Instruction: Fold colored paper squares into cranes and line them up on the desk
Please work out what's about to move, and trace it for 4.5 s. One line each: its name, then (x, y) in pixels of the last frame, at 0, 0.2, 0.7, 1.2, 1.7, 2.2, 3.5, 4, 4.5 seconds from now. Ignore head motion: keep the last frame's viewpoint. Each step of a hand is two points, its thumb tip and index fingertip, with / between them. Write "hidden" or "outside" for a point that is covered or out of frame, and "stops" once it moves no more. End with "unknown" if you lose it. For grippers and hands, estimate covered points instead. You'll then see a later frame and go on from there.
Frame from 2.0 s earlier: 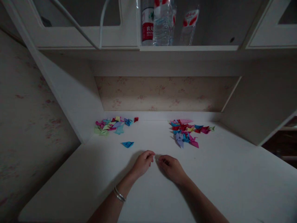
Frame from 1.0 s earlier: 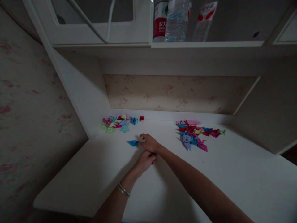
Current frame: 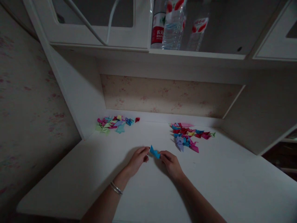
left hand: (149, 149)/(151, 150) (153, 153)/(154, 155) (153, 153)/(152, 154) (153, 155)/(153, 156) stops
right hand: (161, 155)/(158, 155) (163, 157)/(159, 157) (161, 155)/(160, 155) (161, 155)/(161, 160) stops

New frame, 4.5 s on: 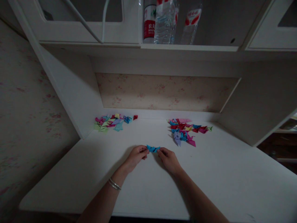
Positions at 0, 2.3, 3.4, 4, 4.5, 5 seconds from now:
blue paper crane: (153, 149) hidden (210, 132) stops
red paper crane: (135, 117) (135, 117) (135, 117) (135, 117) (136, 116) (144, 125)
left hand: (151, 151)/(150, 151) (149, 149)/(149, 152) (150, 149)/(150, 151) (139, 123)/(139, 122) (139, 119)/(139, 118) (144, 125)/(144, 125)

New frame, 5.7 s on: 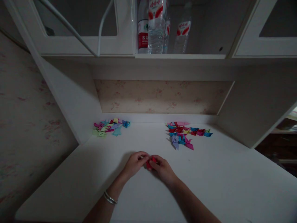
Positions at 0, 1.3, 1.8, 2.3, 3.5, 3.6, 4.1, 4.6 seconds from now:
red paper crane: (151, 162) (148, 156) stops
right hand: (149, 160)/(148, 162) (153, 157)/(152, 160) (155, 156)/(153, 158) stops

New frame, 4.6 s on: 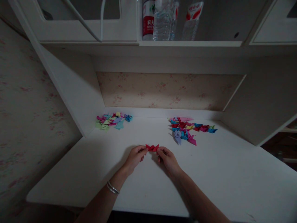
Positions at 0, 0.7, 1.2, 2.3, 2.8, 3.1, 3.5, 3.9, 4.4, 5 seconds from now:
red paper crane: (152, 148) (152, 148) (152, 148) (152, 150) (158, 135) (183, 125) (197, 128) (197, 132) (193, 132) (190, 132)
left hand: (149, 149)/(149, 152) (149, 150)/(149, 152) (149, 150)/(149, 152) (148, 149)/(147, 149) (154, 134)/(156, 136) (179, 122)/(180, 123) (193, 124)/(193, 125) (194, 126)/(194, 127) (190, 128)/(189, 127) (175, 123)/(176, 125)
right hand: (158, 149)/(157, 152) (158, 148)/(157, 152) (158, 149)/(157, 152) (157, 150)/(156, 152) (158, 149)/(158, 152) (158, 149)/(157, 152) (157, 154)/(156, 154) (159, 155)/(155, 154) (158, 155)/(155, 155) (154, 154)/(154, 157)

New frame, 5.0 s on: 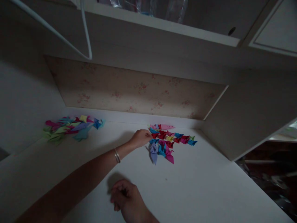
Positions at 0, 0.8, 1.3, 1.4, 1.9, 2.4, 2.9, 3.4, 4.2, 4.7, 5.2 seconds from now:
blue paper crane: (98, 124) (98, 124) (98, 124) (98, 124) (102, 126) (112, 168) (113, 171) stops
left hand: (150, 137)/(152, 138) (102, 164)/(103, 167) (100, 166)/(102, 168) (99, 167)/(103, 167) (100, 164)/(102, 165) (103, 169)/(105, 171) (105, 174)/(104, 178) (104, 174)/(108, 172) (103, 175)/(106, 175) (102, 172)/(104, 175) (104, 175)/(106, 175)
right hand: (111, 190)/(112, 193) (107, 168)/(105, 172) (93, 136)/(94, 133) (92, 135)/(94, 131) (99, 131)/(99, 130) (114, 168)/(115, 164) (117, 174)/(118, 170) stops

